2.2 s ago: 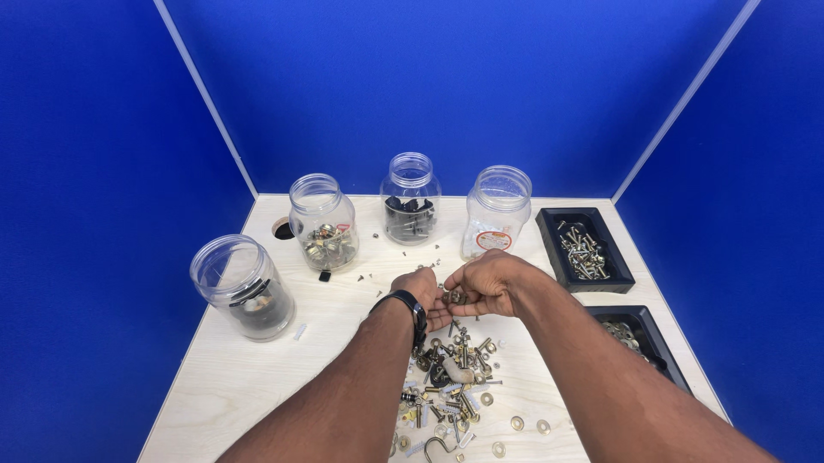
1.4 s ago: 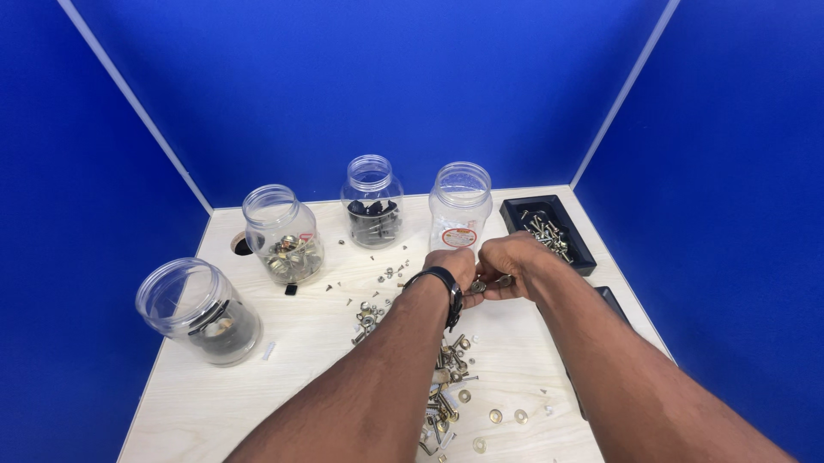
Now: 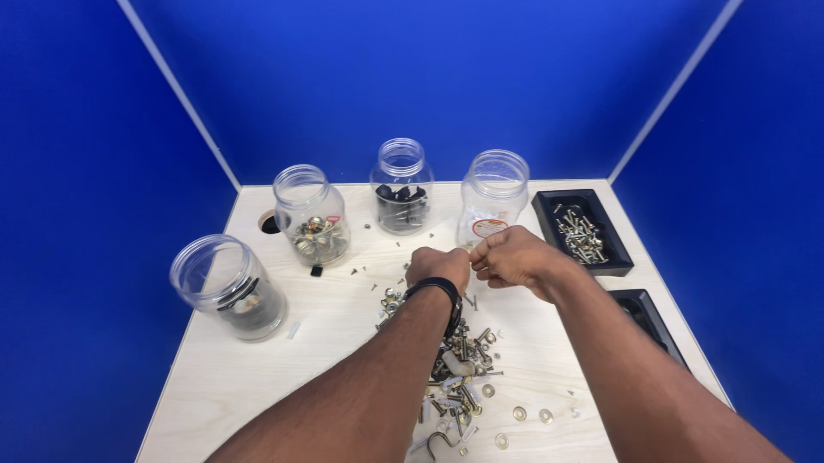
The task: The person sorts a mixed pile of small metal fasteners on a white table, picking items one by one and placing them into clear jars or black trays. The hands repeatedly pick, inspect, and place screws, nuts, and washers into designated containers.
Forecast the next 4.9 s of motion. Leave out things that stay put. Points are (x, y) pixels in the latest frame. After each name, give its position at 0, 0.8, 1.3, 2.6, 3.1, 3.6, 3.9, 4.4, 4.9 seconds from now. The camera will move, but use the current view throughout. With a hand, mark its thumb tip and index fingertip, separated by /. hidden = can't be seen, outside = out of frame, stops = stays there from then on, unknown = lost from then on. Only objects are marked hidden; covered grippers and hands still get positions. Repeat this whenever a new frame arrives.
left hand: (460, 253)/(448, 263) (406, 264)/(391, 235) (409, 265)/(395, 238) (384, 258)/(400, 252) (357, 269)/(346, 267) (369, 285)/(345, 272) (360, 283)/(348, 267) (367, 267)/(369, 267) (368, 268)/(376, 275)
right hand: (487, 260)/(472, 263) (422, 258)/(418, 243) (417, 253)/(430, 251) (404, 257)/(403, 257) (418, 259)/(414, 256) (401, 259)/(395, 255) (384, 261)/(378, 256) (372, 261)/(365, 253) (394, 265)/(385, 258)

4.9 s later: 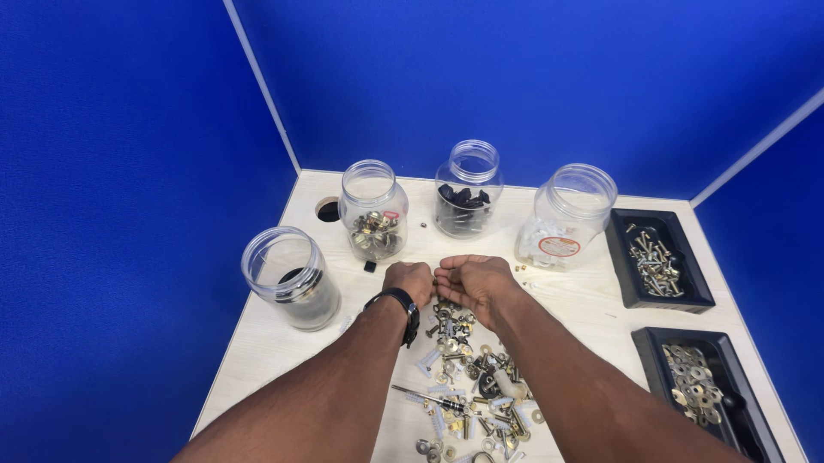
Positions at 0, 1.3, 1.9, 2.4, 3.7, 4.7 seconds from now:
left hand: (424, 272)/(431, 280) (447, 290)/(449, 296) (449, 287)/(460, 289) (480, 303)/(462, 289) (445, 279)/(438, 270) (449, 279)/(450, 274)
right hand: (454, 274)/(444, 266) (491, 309)/(481, 302) (486, 296)/(477, 297) (503, 300)/(489, 297) (490, 291)/(483, 280) (494, 290)/(482, 284)

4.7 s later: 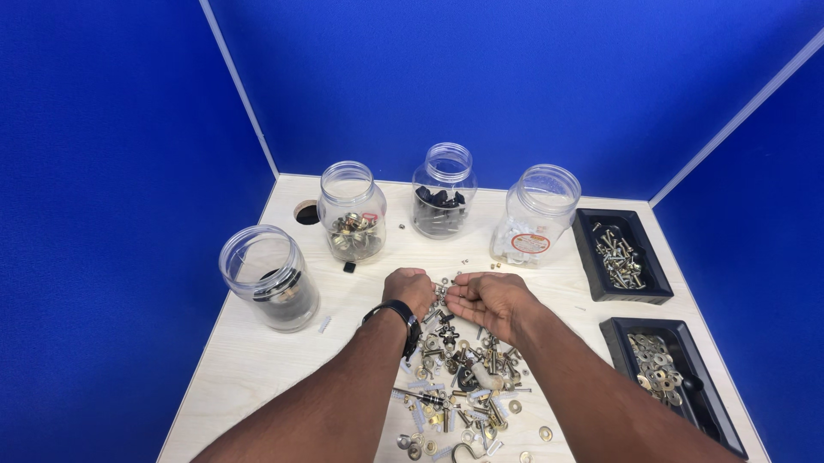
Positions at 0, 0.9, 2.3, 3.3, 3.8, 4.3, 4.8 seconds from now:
left hand: (425, 280)/(427, 275) (516, 276)/(527, 277) (638, 270)/(648, 278) (419, 307)/(409, 277) (422, 302)/(420, 301) (442, 287)/(443, 287) (431, 313)/(428, 308)
right hand: (468, 288)/(457, 282) (568, 283)/(546, 277) (669, 276)/(654, 261) (452, 304)/(436, 290) (454, 300)/(445, 297) (449, 278)/(442, 284) (443, 306)/(437, 302)

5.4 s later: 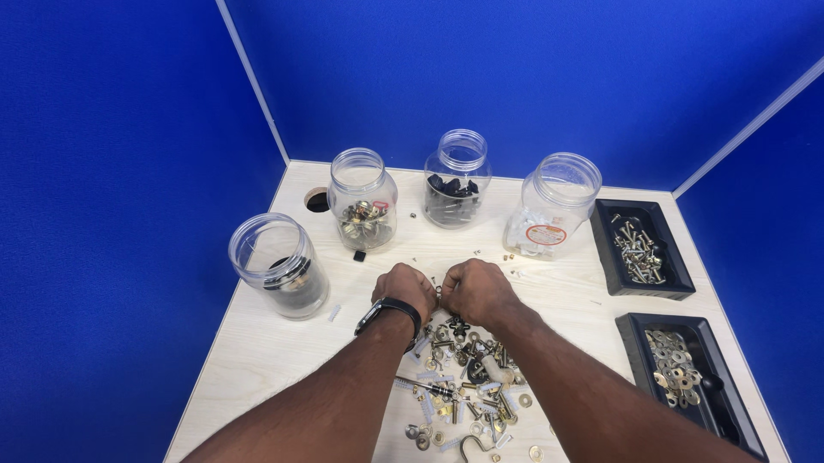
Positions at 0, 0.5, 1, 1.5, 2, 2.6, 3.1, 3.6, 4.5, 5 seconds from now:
left hand: (432, 300)/(433, 299) (433, 295)/(428, 299) (422, 308)/(421, 297) (447, 322)/(441, 314) (449, 320)/(440, 317) (453, 286)/(448, 283) (450, 284)/(444, 280) (454, 272)/(457, 271) (448, 281)/(443, 282) (446, 290)/(439, 292)
right hand: (447, 303)/(449, 302) (452, 292)/(447, 286) (448, 297)/(451, 300) (467, 272)/(475, 282) (453, 293)/(457, 296) (462, 293)/(466, 298) (472, 289)/(478, 297) (479, 286)/(479, 285) (466, 293)/(470, 299) (470, 291)/(471, 291)

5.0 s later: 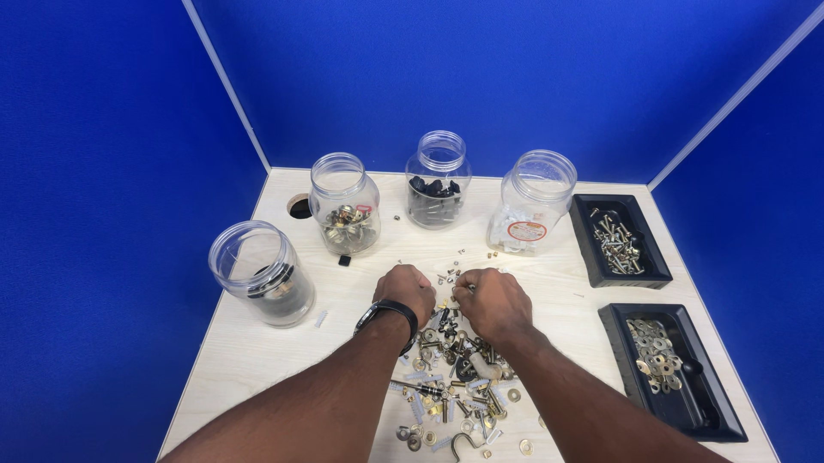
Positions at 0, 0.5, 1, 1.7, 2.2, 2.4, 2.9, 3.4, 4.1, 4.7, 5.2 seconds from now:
small silver fastener: hidden hidden hidden hidden hidden (454, 282) (452, 285) (433, 238) hidden hidden hidden
left hand: (433, 292)/(427, 293) (434, 290)/(428, 293) (441, 280)/(434, 284) (440, 294)/(434, 299) (452, 293)/(446, 294) (456, 287)/(450, 290) (451, 293)/(446, 294) (431, 241)/(424, 243) (331, 148)/(326, 148) (366, 159)/(360, 159) (452, 234)/(448, 231)
right hand: (456, 292)/(457, 291) (454, 290)/(459, 295) (470, 274)/(471, 288) (468, 285)/(470, 293) (466, 290)/(465, 303) (461, 282)/(463, 300) (458, 283)/(462, 303) (435, 222)/(443, 247) (343, 143)/(344, 154) (380, 156)/(380, 169) (455, 222)/(442, 235)

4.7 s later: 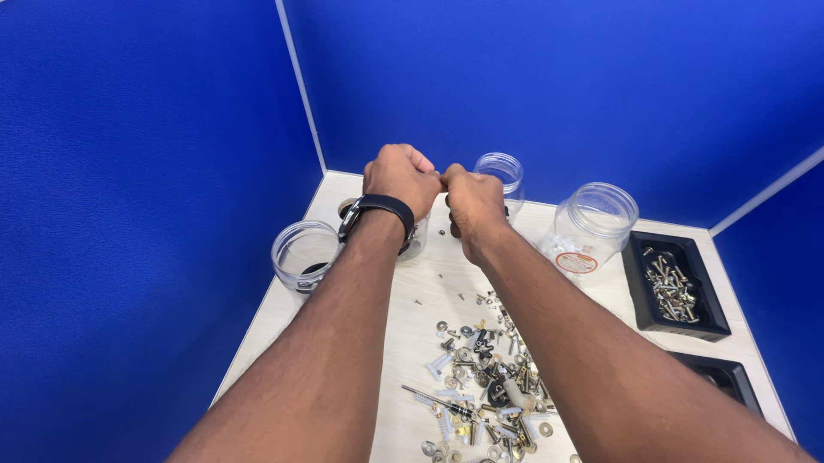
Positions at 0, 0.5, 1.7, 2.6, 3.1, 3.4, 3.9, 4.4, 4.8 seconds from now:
bunch of small metal nuts and washers: hidden hidden hidden hidden (545, 316) (571, 320) (619, 328) (744, 381) (799, 415)
left hand: (436, 179)/(429, 179) (509, 260)/(505, 258) (512, 304)/(518, 290) (514, 321)/(515, 306) (539, 308)/(532, 301) (557, 322)/(541, 307) (615, 333)/(600, 321) (734, 380)/(733, 367) (776, 402)/(784, 393)
right hand: (448, 178)/(445, 190) (511, 249)/(497, 260) (527, 303)/(530, 308) (520, 313)/(530, 324) (540, 292)/(545, 300) (557, 304)/(545, 306) (628, 316)/(613, 313) (760, 365)/(752, 365) outside/(818, 404)

